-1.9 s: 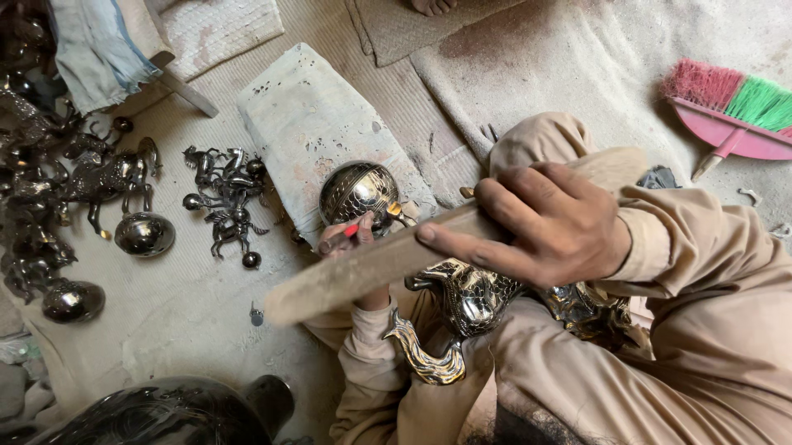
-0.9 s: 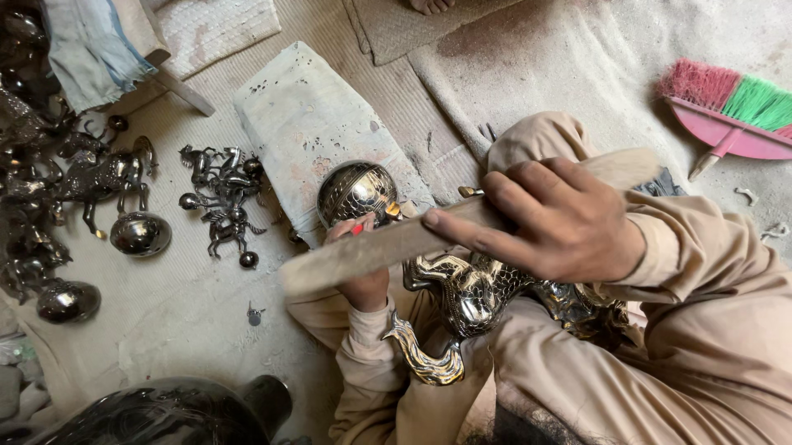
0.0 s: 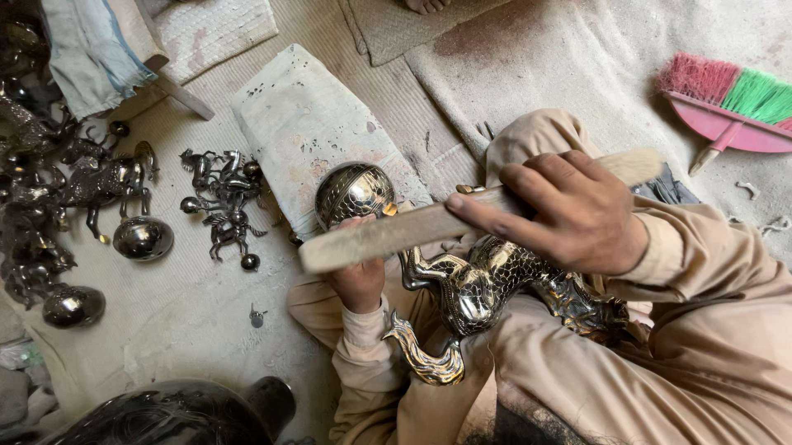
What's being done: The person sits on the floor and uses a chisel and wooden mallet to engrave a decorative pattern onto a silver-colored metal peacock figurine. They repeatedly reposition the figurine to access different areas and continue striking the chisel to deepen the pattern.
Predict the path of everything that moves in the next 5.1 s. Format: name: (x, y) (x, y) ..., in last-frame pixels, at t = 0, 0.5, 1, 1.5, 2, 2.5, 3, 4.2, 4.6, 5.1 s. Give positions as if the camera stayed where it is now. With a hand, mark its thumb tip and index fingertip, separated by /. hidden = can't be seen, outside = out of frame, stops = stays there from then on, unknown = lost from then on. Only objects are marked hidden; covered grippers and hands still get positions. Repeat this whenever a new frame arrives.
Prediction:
flat wooden mallet stick: (483, 210) (498, 201) (512, 137) (536, 173) (488, 197) (461, 196) (477, 172) (398, 146) (421, 130) (432, 130)
small red-banded chisel: (355, 249) (353, 269) (352, 289) (345, 279) (271, 226) (256, 197) (260, 242) (302, 168) (312, 165) (317, 158)
engraved metal horse figurine on ball base: (470, 286) (470, 286) (480, 284) (480, 276) (432, 258) (407, 241) (420, 247) (426, 268) stops
left hand: (377, 234)/(365, 222) (370, 229)/(361, 216) (365, 277)/(345, 270) (352, 289)/(345, 271) (277, 227)/(271, 213) (265, 193)/(256, 177) (282, 232)/(262, 223) (325, 172)/(305, 156) (330, 173)/(314, 149) (331, 172)/(319, 148)
right hand: (491, 204)/(454, 208) (500, 206)/(465, 199) (526, 197)/(526, 161) (526, 199)/(529, 184) (476, 211)/(477, 207) (444, 200)/(442, 205) (464, 192)/(465, 180) (444, 153)/(409, 135) (472, 158)/(443, 120) (461, 156)/(445, 122)

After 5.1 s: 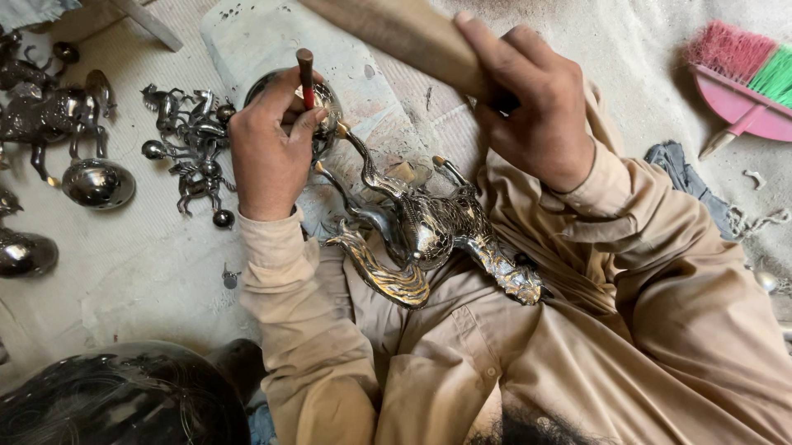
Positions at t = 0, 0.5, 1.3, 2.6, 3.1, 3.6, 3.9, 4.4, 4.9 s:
flat wooden mallet stick: (443, 52) (390, 68) (426, 84) (399, 85) (395, 106) (377, 116) (413, 116) (434, 92) (381, 85)
small red-banded chisel: (307, 89) (292, 108) (294, 109) (283, 121) hidden hidden hidden (269, 129) (279, 122)
left hand: (322, 109)/(310, 76) (310, 112)/(287, 102) (309, 112)/(291, 105) (304, 119)/(285, 123) (300, 128)/(282, 117) (301, 130)/(288, 120) (303, 132)/(295, 123) (298, 121)/(276, 110) (303, 118)/(279, 115)
right hand: (473, 91)/(461, 35) (464, 78)/(411, 43) (463, 93)/(401, 57) (447, 82)/(380, 63) (435, 109)/(364, 84) (449, 116)/(383, 91) (452, 114)/(396, 96) (469, 100)/(439, 69) (447, 87)/(402, 62)

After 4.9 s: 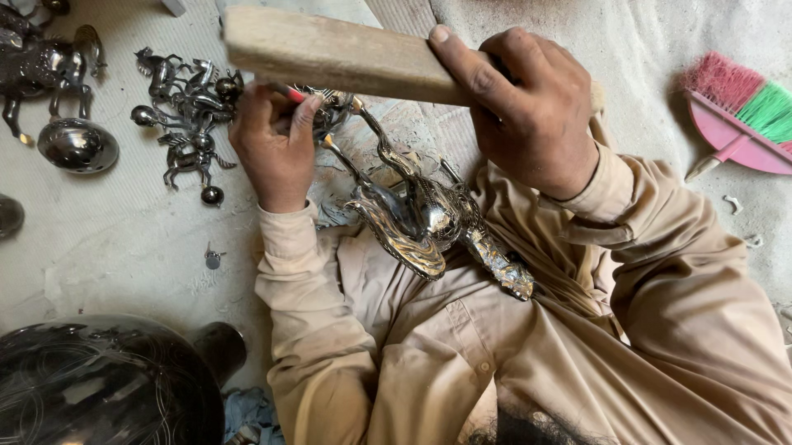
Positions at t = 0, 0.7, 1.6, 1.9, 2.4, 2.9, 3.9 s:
flat wooden mallet stick: (415, 68) (419, 67) (453, 86) (421, 90) (446, 96) (460, 85) (432, 101)
small red-banded chisel: (295, 95) (303, 93) (310, 100) (310, 102) (308, 104) (306, 107) hidden
left hand: (319, 95)/(295, 88) (323, 96)/(303, 90) (324, 102)/(309, 96) (319, 103)/(302, 89) (322, 106)/(310, 95) (318, 103)/(304, 100) (304, 110)/(275, 92)
right hand: (478, 79)/(442, 46) (482, 74)/(442, 41) (487, 88)/(436, 52) (488, 94)/(437, 67) (493, 91)/(444, 73) (501, 79)/(456, 58) (437, 91)/(380, 64)

